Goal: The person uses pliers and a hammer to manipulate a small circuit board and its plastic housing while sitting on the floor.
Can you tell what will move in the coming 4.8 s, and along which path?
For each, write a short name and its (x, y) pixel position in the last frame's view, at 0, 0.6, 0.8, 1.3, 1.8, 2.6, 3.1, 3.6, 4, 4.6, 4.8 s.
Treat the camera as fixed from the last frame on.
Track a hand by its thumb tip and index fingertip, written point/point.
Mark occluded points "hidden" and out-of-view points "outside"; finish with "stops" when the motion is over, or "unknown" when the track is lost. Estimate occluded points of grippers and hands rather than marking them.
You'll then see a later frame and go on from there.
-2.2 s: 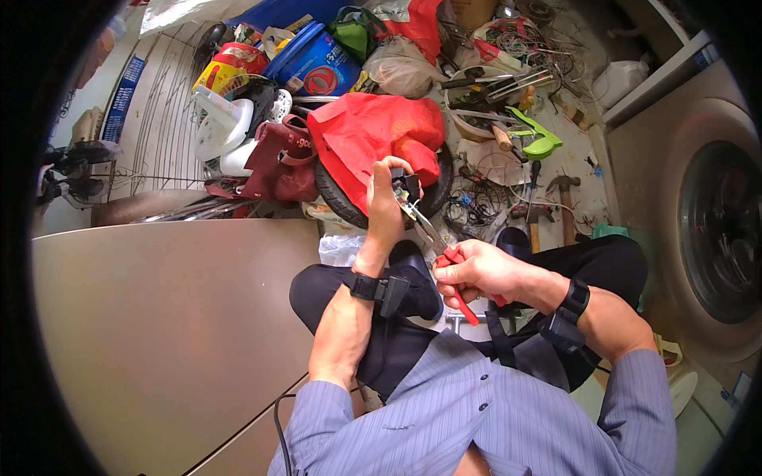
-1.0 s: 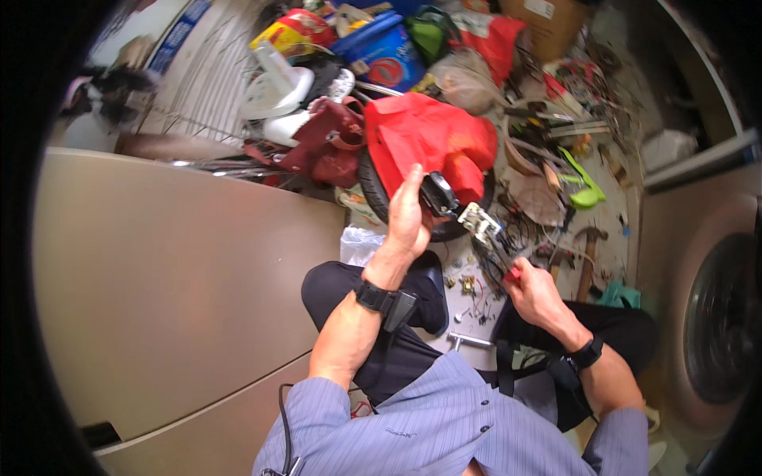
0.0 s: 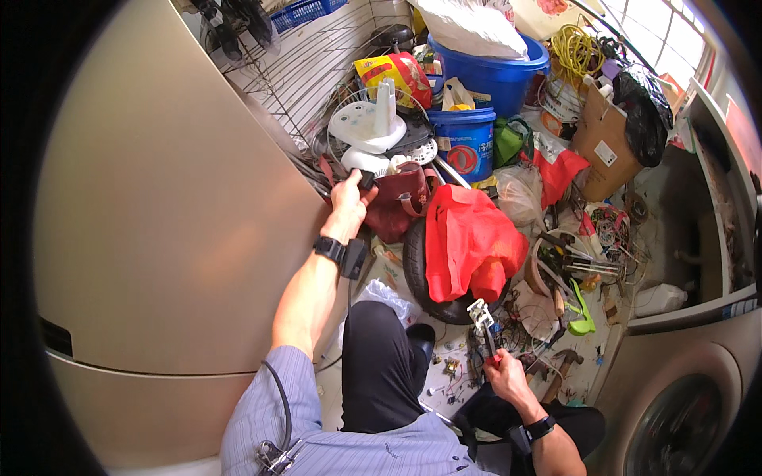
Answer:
red-handled pliers: (493, 352) (488, 357) (495, 348) (503, 362) (521, 357) (524, 360) (515, 363) stops
small circuit board: (480, 314) (471, 320) (478, 305) (494, 323) (499, 329) (498, 344) (496, 347) (496, 341) (493, 341) (484, 342) (490, 337)
left hand: (356, 169)/(360, 171) (389, 160)/(387, 157) (435, 209)/(440, 206) (488, 318)/(493, 312) (485, 333)/(497, 321) (489, 347)/(501, 333) (494, 342)/(498, 341) (492, 336)/(498, 329) (488, 329)/(492, 327) (487, 318)/(486, 327) (486, 317)/(491, 321)
right hand: (486, 365)/(494, 362) (482, 370)/(491, 368) (488, 361)/(496, 355) (502, 371)/(509, 370) (529, 367)/(533, 359) (535, 367)/(538, 355) (522, 368)/(526, 366) stops

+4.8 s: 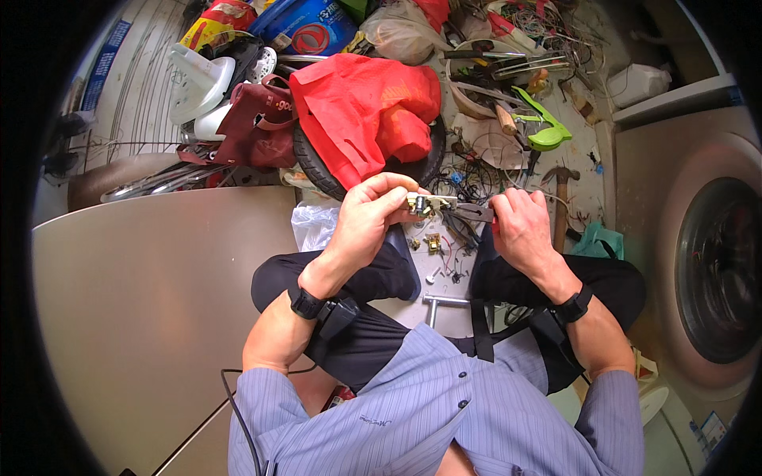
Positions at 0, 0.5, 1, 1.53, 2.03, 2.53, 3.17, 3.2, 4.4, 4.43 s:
red-handled pliers: (483, 214) (478, 233) (473, 249) (471, 237) (471, 241) (471, 242) (501, 204) (501, 205) (492, 213) (491, 212)
small circuit board: (430, 203) (431, 204) (425, 202) (435, 192) (432, 192) (434, 194) (449, 208) (450, 209) (457, 217) (457, 217)
left hand: (402, 185)/(415, 185) (406, 190)/(420, 181) (402, 182)/(421, 181) (423, 200)/(428, 168) (423, 196)/(424, 171) (424, 201)/(426, 171) (439, 215)/(440, 186) (441, 216)/(442, 187) (452, 233)/(454, 197) (452, 234)/(454, 198)
right hand: (498, 218)/(499, 213) (478, 244)/(484, 235) (463, 275)/(471, 276) (467, 261)/(473, 254) (468, 263)/(477, 260) (469, 263)/(474, 254) (478, 215)/(473, 222) (478, 216)/(474, 224) (468, 229)/(475, 221) (468, 230)/(475, 221)

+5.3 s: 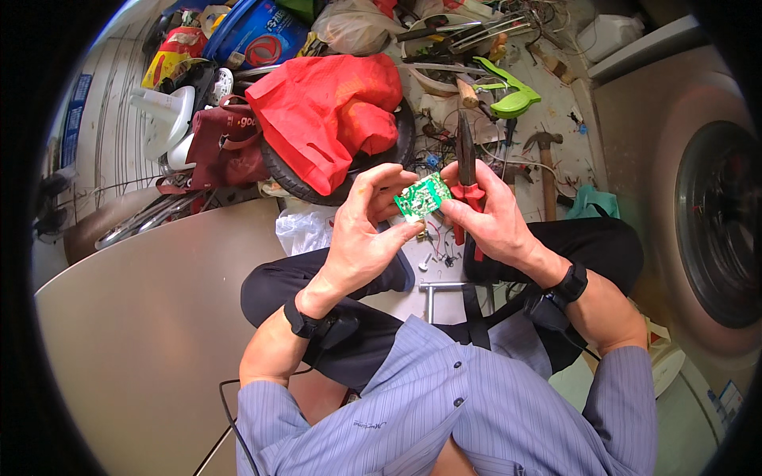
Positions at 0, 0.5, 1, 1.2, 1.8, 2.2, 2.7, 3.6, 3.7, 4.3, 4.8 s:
red-handled pliers: (467, 184) (466, 184) (460, 191) (461, 193) (463, 189) (453, 200) (443, 180) (440, 179) (440, 181) (437, 194) (438, 196)
small circuit board: (423, 198) (424, 197) (418, 211) (420, 215) (422, 207) (411, 200) (396, 183) (370, 174) (370, 172) (383, 175) (379, 185)
left hand: (419, 229)/(401, 168) (418, 230)/(399, 163) (399, 193)/(414, 198) (397, 190)/(417, 202) (414, 213)/(421, 186) (425, 213)/(425, 193) (398, 189)/(403, 174) (381, 177)/(370, 161) (375, 176)/(367, 160) (378, 188)/(376, 171) (380, 195)/(377, 178)
right hand: (445, 208)/(447, 180) (445, 207)/(446, 175) (440, 208)/(444, 211) (443, 206)/(447, 216) (445, 194)/(445, 208) (436, 205)/(438, 219) (436, 201)/(428, 202) (467, 188)/(458, 168) (467, 192)/(459, 171) (463, 204)/(462, 196) (460, 200)/(463, 196)

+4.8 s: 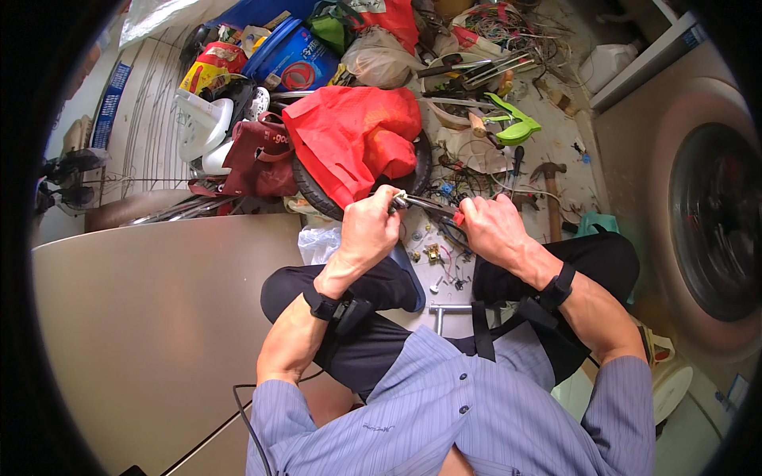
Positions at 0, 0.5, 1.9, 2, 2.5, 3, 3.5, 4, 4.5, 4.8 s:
red-handled pliers: (450, 214) (455, 210) (482, 241) (479, 239) (489, 245) (510, 230) (493, 216) (488, 218) (488, 237) (488, 226)
small circuit board: (399, 200) (386, 192) (420, 215) (420, 215) (434, 223) (449, 233) (440, 214) (442, 214) (436, 234) (431, 220)
left hand: (399, 209)/(397, 194) (404, 198)/(402, 186) (433, 229)/(431, 219) (430, 229)/(429, 218) (442, 238)/(440, 227) (460, 240)/(464, 212) (443, 233)/(448, 185) (454, 224)/(453, 193) (443, 244)/(453, 212) (439, 225)/(447, 198)
right hand: (469, 219)/(472, 215) (456, 224)/(463, 218) (504, 248)/(506, 248) (501, 248)/(501, 247) (510, 260)/(512, 258) (505, 250)/(498, 249) (514, 230)/(510, 217) (506, 222)/(507, 214) (480, 257)/(484, 258) (499, 235)/(499, 228)

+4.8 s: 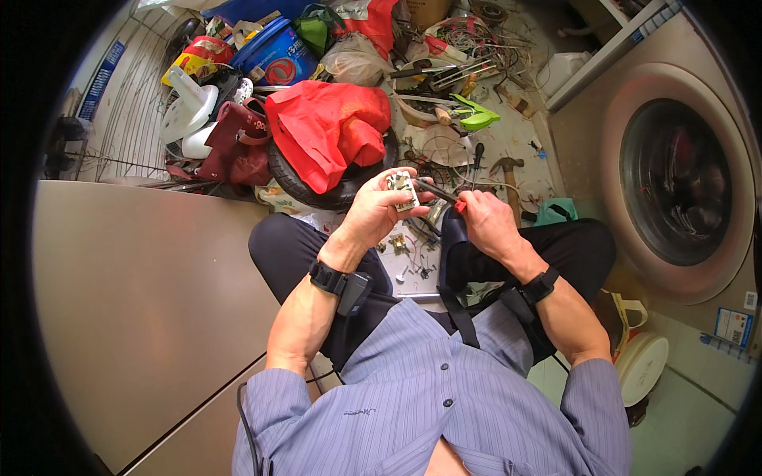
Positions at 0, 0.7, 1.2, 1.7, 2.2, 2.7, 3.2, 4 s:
red-handled pliers: (454, 201) (448, 197) (446, 220) (455, 216) (455, 226) (447, 211) stops
left hand: (410, 193)/(417, 172) (423, 203)/(425, 188) (413, 213)/(419, 195) (411, 197)/(417, 179) (401, 191)/(408, 181) (395, 182)/(407, 176) (401, 201)/(401, 168) (399, 194)/(399, 166)
right hand: (464, 209)/(464, 202) (465, 200)/(464, 189) (445, 240)/(454, 248) (451, 237)/(456, 245) (468, 235)/(472, 231) (454, 221)/(456, 218) (452, 218)/(453, 208) (448, 220)/(451, 211)

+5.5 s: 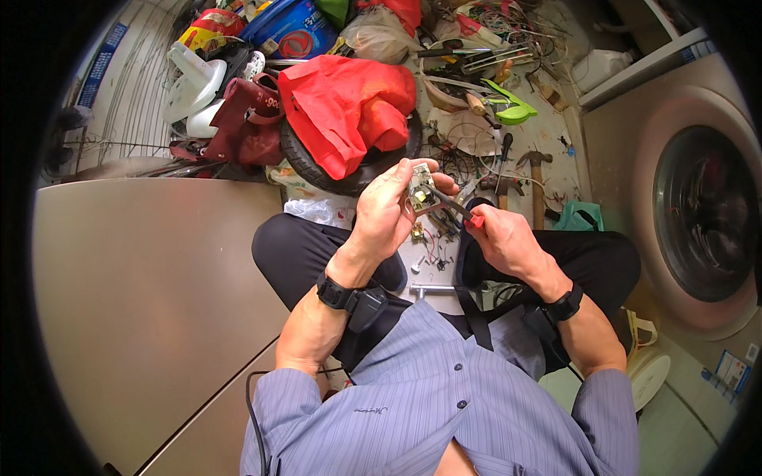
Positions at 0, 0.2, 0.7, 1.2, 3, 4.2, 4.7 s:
red-handled pliers: (469, 215) (465, 216) (467, 219) (469, 210) (461, 221) (456, 228) (461, 222)
small circuit board: (420, 188) (416, 188) (420, 194) (415, 187) (415, 188) (401, 181) (397, 174)
left hand: (402, 160)/(435, 167) (395, 161)/(426, 166) (411, 166)/(435, 172) (390, 157)/(425, 162) (392, 157)/(428, 157) (400, 168)/(408, 153) (405, 183)/(405, 150)
right hand: (471, 226)/(478, 222) (467, 231)/(477, 228) (471, 232)/(478, 227) (466, 227)/(473, 223) (458, 242)/(463, 243) (465, 240)/(468, 232) (466, 237)/(470, 230)

